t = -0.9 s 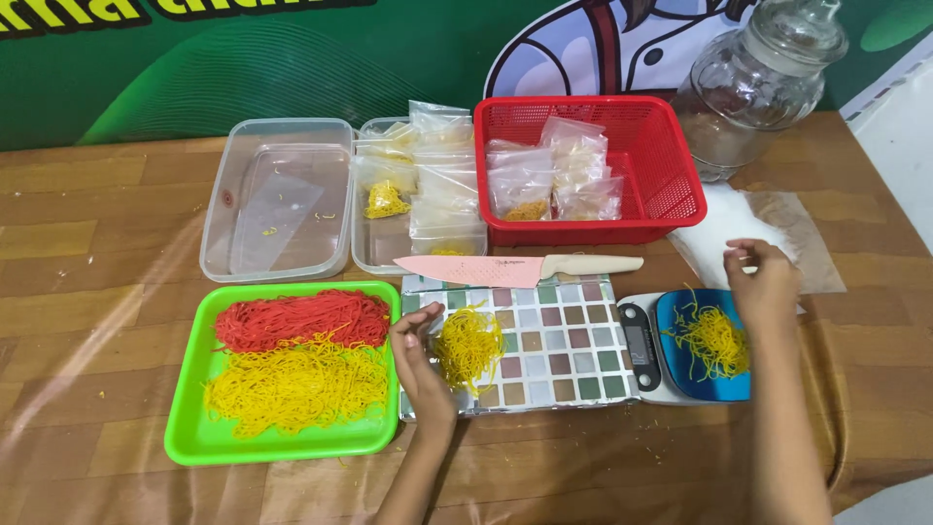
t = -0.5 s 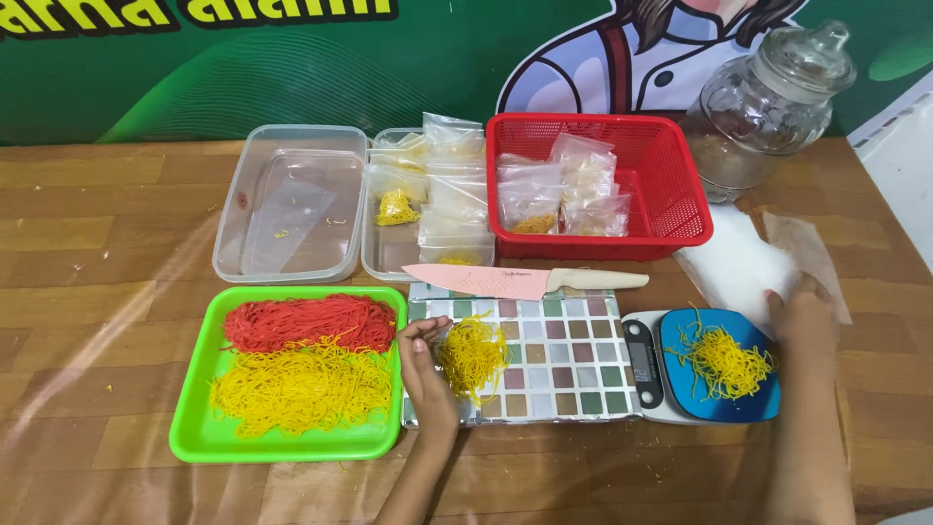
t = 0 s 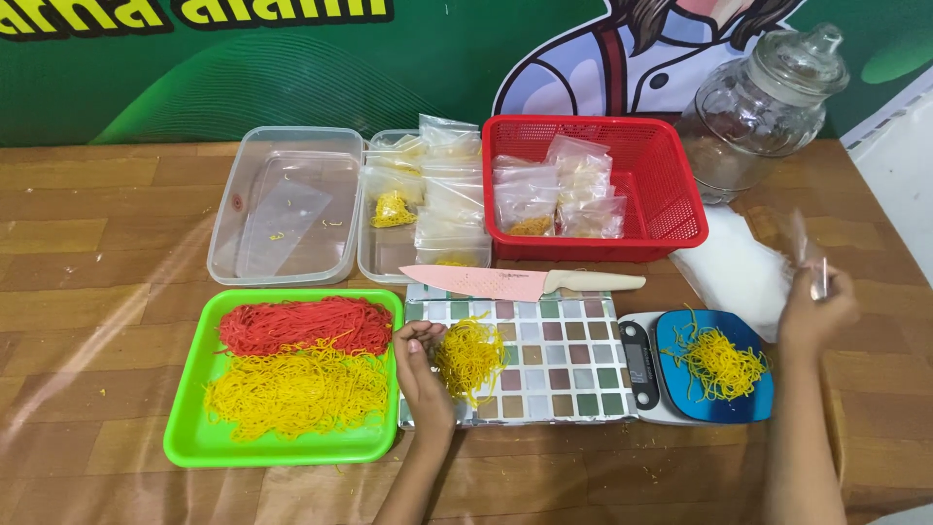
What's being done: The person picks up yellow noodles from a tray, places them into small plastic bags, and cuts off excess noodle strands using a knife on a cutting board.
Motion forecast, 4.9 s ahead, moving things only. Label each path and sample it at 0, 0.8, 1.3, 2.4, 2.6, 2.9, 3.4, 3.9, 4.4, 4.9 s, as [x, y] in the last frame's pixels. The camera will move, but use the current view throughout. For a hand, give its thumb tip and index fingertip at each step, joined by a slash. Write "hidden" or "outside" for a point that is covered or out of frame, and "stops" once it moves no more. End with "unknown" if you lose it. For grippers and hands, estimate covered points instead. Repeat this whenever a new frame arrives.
small clear plastic bag: [806, 257] [501, 343] [506, 321] [491, 310] [512, 273] [521, 258] [500, 234] [509, 251] stops
left hand: [410, 343]/[427, 328] [434, 354]/[442, 301] [459, 339]/[434, 306] [419, 303]/[389, 299] [491, 273]/[474, 256] [547, 252]/[538, 217] [477, 225]/[479, 219] [497, 252]/[500, 240] [499, 247]/[497, 220] [496, 258]/[495, 227]
right hand: [810, 266]/[810, 267] [527, 303]/[527, 282] [549, 296]/[562, 269] [561, 313]/[572, 262] [550, 265]/[579, 225] [527, 224]/[560, 195] [518, 232]/[540, 212] [520, 241]/[527, 217] [513, 249]/[520, 265] [514, 240]/[515, 226]

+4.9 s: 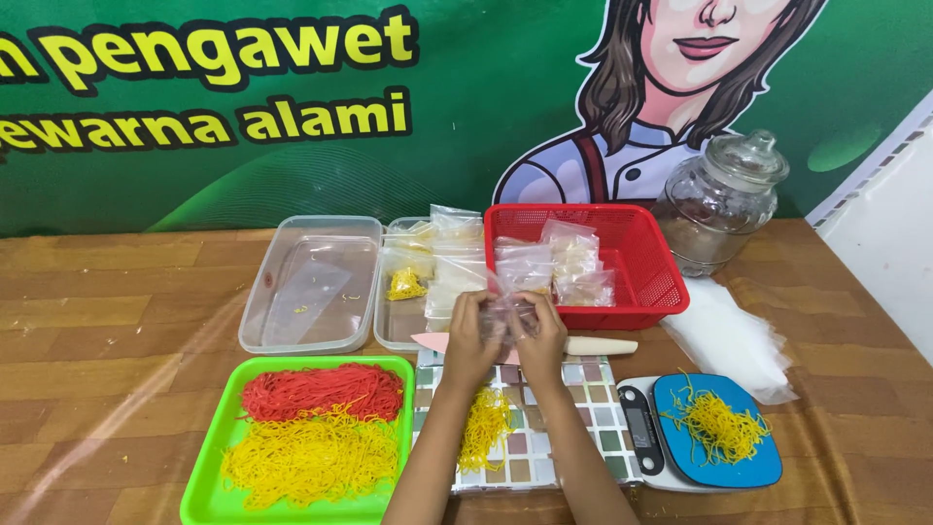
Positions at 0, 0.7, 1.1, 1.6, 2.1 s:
left hand: [497, 327]/[495, 300] [502, 320]/[497, 305] [492, 327]/[493, 298] [472, 326]/[471, 321] [501, 340]/[509, 304]
right hand: [513, 311]/[513, 298] [506, 314]/[509, 311] [527, 308]/[537, 303] [507, 321]/[508, 305] [532, 303]/[545, 297]

